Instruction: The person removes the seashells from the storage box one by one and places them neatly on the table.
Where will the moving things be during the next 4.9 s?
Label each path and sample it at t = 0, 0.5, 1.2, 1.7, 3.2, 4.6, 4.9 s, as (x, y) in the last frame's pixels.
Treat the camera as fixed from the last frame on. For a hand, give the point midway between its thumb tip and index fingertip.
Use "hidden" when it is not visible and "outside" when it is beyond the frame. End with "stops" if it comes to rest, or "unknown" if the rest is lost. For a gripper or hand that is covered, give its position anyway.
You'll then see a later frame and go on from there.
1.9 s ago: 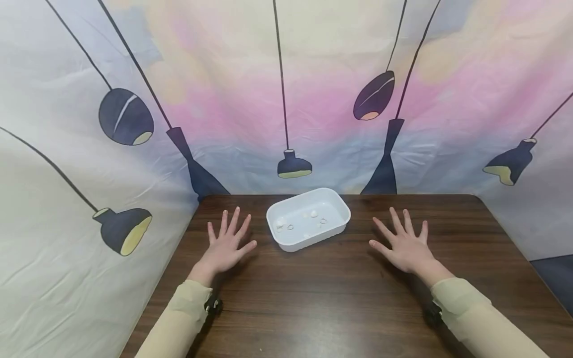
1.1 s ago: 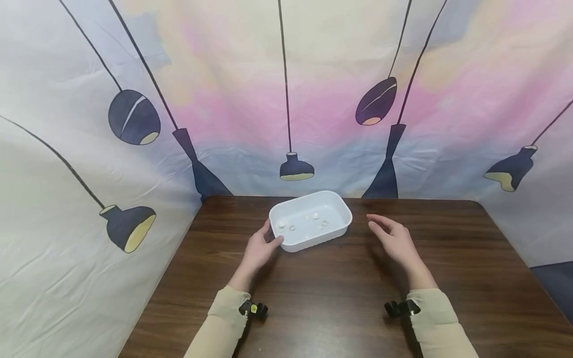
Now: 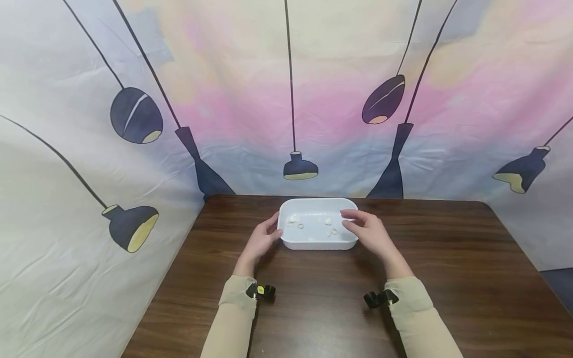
white seashell: (329, 222) (329, 222) (326, 222) (325, 222) (322, 218) (358, 233) (364, 242)
right hand: (336, 218) (323, 219) (324, 223) (322, 224) (320, 218) (353, 231) (360, 242)

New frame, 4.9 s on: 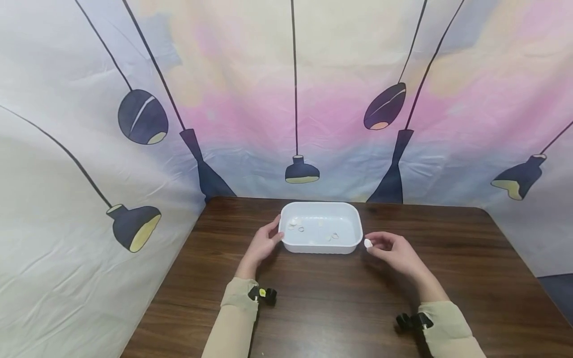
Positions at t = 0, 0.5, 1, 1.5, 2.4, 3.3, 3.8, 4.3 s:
white seashell: (368, 243) (376, 256) stops
right hand: (360, 245) (369, 259) (370, 259) (369, 260) (369, 260) (370, 260) (370, 260) (372, 237)

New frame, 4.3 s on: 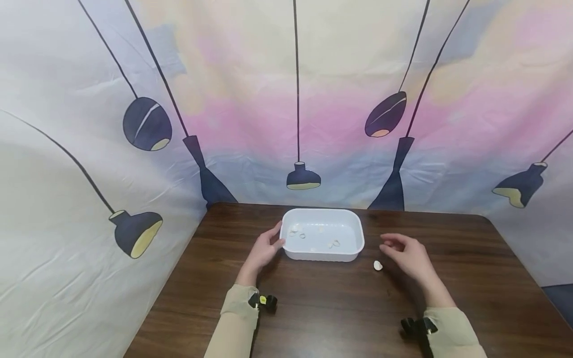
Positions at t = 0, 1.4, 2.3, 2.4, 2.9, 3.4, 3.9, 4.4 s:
right hand: (374, 244) (315, 231) (315, 234) (315, 233) (312, 234) stops

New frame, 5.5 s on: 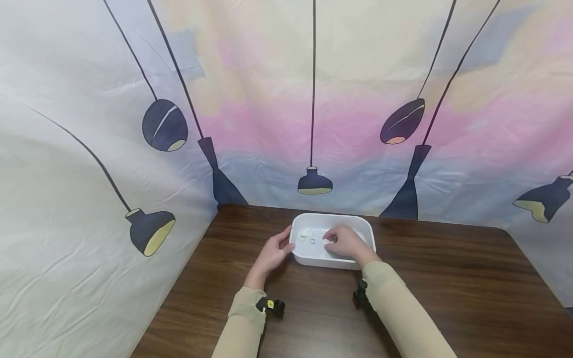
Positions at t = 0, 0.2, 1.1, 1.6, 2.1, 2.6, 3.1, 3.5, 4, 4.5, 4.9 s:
white seashell: (327, 241) (326, 241) (326, 242) (327, 240) (334, 235) (352, 235) (373, 242) (385, 248) (392, 257) (400, 269) (400, 274)
right hand: (318, 244) (317, 244) (317, 247) (318, 244) (324, 238) (343, 236) (364, 243) (375, 250) (383, 260) (391, 272) (391, 277)

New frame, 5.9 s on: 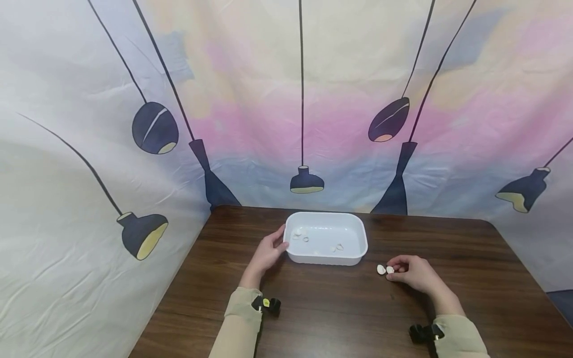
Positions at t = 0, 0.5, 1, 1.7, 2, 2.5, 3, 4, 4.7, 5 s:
white seashell: (316, 253) (316, 253) (316, 253) (316, 253) (316, 253) (316, 253) (316, 253) (315, 246) (322, 240) (335, 237)
right hand: (382, 274) (382, 274) (382, 274) (384, 271) (366, 244) (308, 248) (305, 242) (308, 249) (315, 241) (328, 239)

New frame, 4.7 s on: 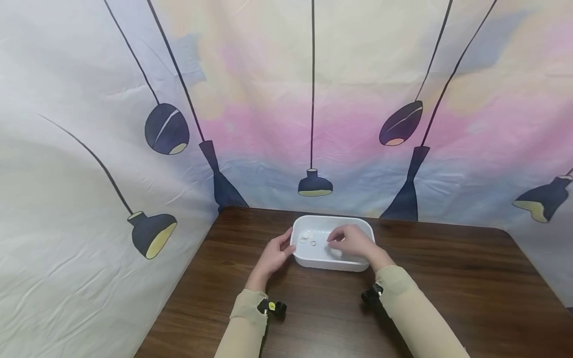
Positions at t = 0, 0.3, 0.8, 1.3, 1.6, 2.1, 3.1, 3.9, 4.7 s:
white seashell: (329, 244) (343, 241) (364, 243) (378, 249) (384, 253) (402, 263) (411, 277) stops
right hand: (323, 245) (336, 243) (357, 246) (371, 252) (380, 257) (397, 268) (405, 281) stops

